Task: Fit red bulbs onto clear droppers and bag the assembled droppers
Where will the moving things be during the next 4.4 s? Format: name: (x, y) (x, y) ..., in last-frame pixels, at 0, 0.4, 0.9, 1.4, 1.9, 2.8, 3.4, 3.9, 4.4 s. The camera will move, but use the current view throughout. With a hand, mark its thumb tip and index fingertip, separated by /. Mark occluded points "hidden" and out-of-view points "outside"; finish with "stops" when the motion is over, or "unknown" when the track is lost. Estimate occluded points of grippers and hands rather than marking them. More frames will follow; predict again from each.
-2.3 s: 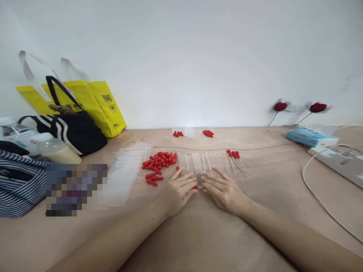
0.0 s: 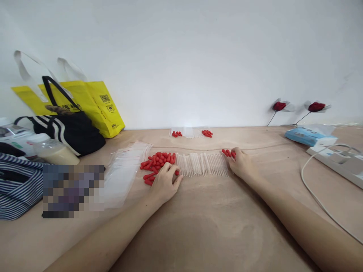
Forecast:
red rubber bulb: (177, 173) (176, 173) (177, 171) (178, 170) (188, 179) (189, 183) (192, 189) (191, 185) (194, 187)
clear dropper tube: hidden hidden hidden (227, 158) (198, 178) (196, 183) (199, 188) stops
left hand: (179, 175)/(179, 174) (180, 175)/(178, 174) (173, 173)/(175, 173) (174, 172)/(180, 169) (189, 181)/(191, 179) (190, 184)/(192, 185) (194, 190)/(194, 192) (192, 188)/(194, 184) (194, 188)/(197, 188)
right hand: (229, 157)/(231, 156) (229, 160)/(229, 162) (229, 162)/(232, 167) (227, 156)/(226, 156) (209, 181)/(202, 179) (207, 186)/(199, 187) (207, 188)/(201, 192) (205, 187)/(201, 185) (206, 187)/(200, 187)

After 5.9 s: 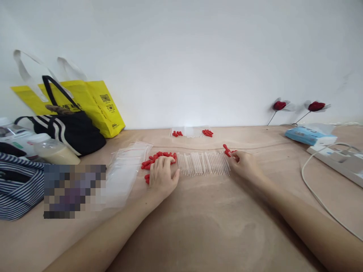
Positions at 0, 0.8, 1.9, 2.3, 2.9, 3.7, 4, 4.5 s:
clear dropper tube: (232, 156) (232, 158) hidden hidden hidden (238, 163) stops
red rubber bulb: hidden (159, 178) (192, 177) (192, 178) (188, 176) (186, 173) (187, 176) (190, 182)
clear dropper tube: hidden hidden hidden hidden (223, 162) (198, 174) (196, 176) (197, 182)
left hand: (177, 170)/(175, 163) (156, 180)/(159, 181) (192, 180)/(194, 181) (192, 181)/(196, 179) (189, 178)/(193, 176) (187, 176)/(189, 173) (189, 178)/(191, 176) (191, 183)/(194, 183)
right hand: (231, 158)/(229, 159) (228, 157)/(229, 158) (225, 159)/(229, 165) (226, 155)/(233, 164) (222, 157)/(221, 163) (208, 178)/(206, 181) (207, 181)/(198, 177) (209, 184)/(197, 180)

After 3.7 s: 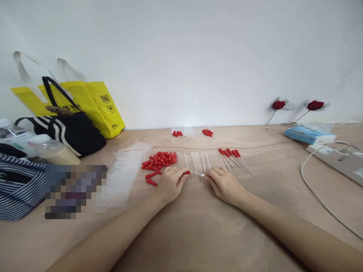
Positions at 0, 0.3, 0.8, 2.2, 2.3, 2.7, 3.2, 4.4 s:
red rubber bulb: (187, 173) (187, 175) (191, 182) (195, 184) (196, 185) (192, 181) (194, 181) (226, 153)
clear dropper tube: (198, 174) (197, 176) (197, 181) (201, 184) (201, 184) (202, 180) (200, 181) (232, 159)
left hand: (187, 175)/(190, 173) (190, 177)/(191, 176) (191, 182)/(194, 183) (196, 187)/(199, 187) (197, 186)/(199, 187) (194, 182)/(196, 179) (195, 182)/(197, 184) (188, 184)/(192, 175)
right hand: (208, 177)/(207, 180) (207, 180)/(198, 176) (209, 184)/(197, 180) (212, 186)/(200, 186) (211, 186)/(200, 187) (208, 180)/(204, 179) (208, 182)/(200, 182) (232, 159)/(231, 160)

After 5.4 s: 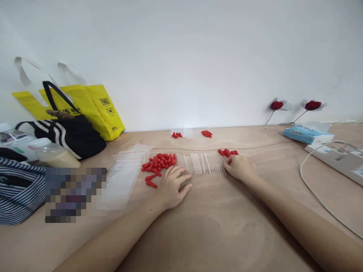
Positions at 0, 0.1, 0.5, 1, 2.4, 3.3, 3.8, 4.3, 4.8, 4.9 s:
red rubber bulb: (151, 184) (151, 184) (152, 186) (181, 179) (195, 181) (196, 184) (192, 183) (191, 179) (231, 146) (230, 149)
clear dropper tube: hidden hidden (226, 158) (221, 158) (201, 182) (201, 184) (201, 182) (199, 180) (238, 153) (237, 156)
left hand: (189, 185)/(192, 178) (189, 185)/(192, 178) (156, 186)/(160, 183) (179, 182)/(179, 182) (195, 182)/(197, 183) (198, 186)/(198, 186) (195, 184)/(196, 184) (193, 180)/(195, 177) stops
right hand: (227, 163)/(228, 166) (226, 163)/(228, 166) (228, 159)/(231, 162) (224, 163)/(224, 164) (209, 184)/(200, 183) (204, 185)/(200, 186) (206, 184)/(203, 186) (205, 181)/(203, 181) (238, 157)/(238, 161) (238, 158)/(239, 162)

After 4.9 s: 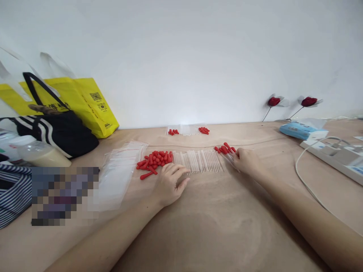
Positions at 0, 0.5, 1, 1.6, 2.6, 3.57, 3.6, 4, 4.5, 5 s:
red rubber bulb: (145, 176) (145, 176) (145, 176) (145, 176) (154, 171) (185, 173) (185, 173) (185, 172) (188, 178) (191, 182)
clear dropper tube: hidden hidden hidden hidden (221, 159) (197, 171) (197, 171) (196, 173) (196, 178) (197, 182)
left hand: (187, 178)/(190, 173) (187, 179)/(190, 178) (188, 179)/(190, 181) (187, 178)/(188, 178) (151, 171)/(155, 174) (187, 175)/(190, 172) (187, 175)/(190, 172) (187, 175)/(191, 172) (190, 179)/(192, 180) (192, 183)/(193, 186)
right hand: (235, 155)/(236, 159) (229, 155)/(231, 161) (224, 158)/(228, 160) (227, 153)/(230, 153) (224, 159)/(227, 162) (212, 177)/(201, 172) (212, 177)/(201, 172) (205, 179)/(199, 177) (208, 180)/(199, 180) (209, 182)/(200, 183)

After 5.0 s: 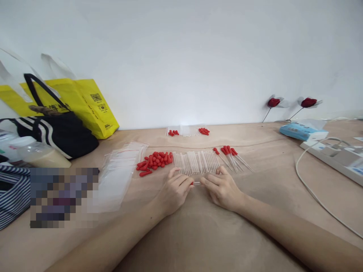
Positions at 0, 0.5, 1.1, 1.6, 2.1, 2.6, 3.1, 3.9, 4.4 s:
red rubber bulb: (192, 184) (188, 180) (189, 186) (189, 179) (218, 150) stops
clear dropper tube: (197, 183) (200, 180) (199, 183) (200, 177) (225, 156) (225, 158) hidden hidden (229, 160)
red rubber bulb: (144, 174) (144, 174) (144, 174) (144, 174) (144, 174) (144, 174) (148, 172) (148, 174) (188, 175)
clear dropper tube: hidden hidden hidden hidden hidden hidden (218, 164) (216, 160) (207, 165)
left hand: (192, 184)/(194, 187) (191, 184)/(192, 175) (195, 185)/(194, 187) (191, 181)/(193, 177) (184, 177)/(181, 165) (184, 178)/(182, 168) (142, 175)/(143, 176) (147, 173)/(144, 177) (185, 177)/(188, 175)
right hand: (209, 184)/(201, 184) (206, 180)/(202, 178) (206, 184)/(203, 184) (207, 176)/(206, 178) (224, 157)/(225, 158) (223, 158)/(226, 157) (219, 159)/(222, 164) (219, 158)/(222, 162) (220, 172)/(209, 166)

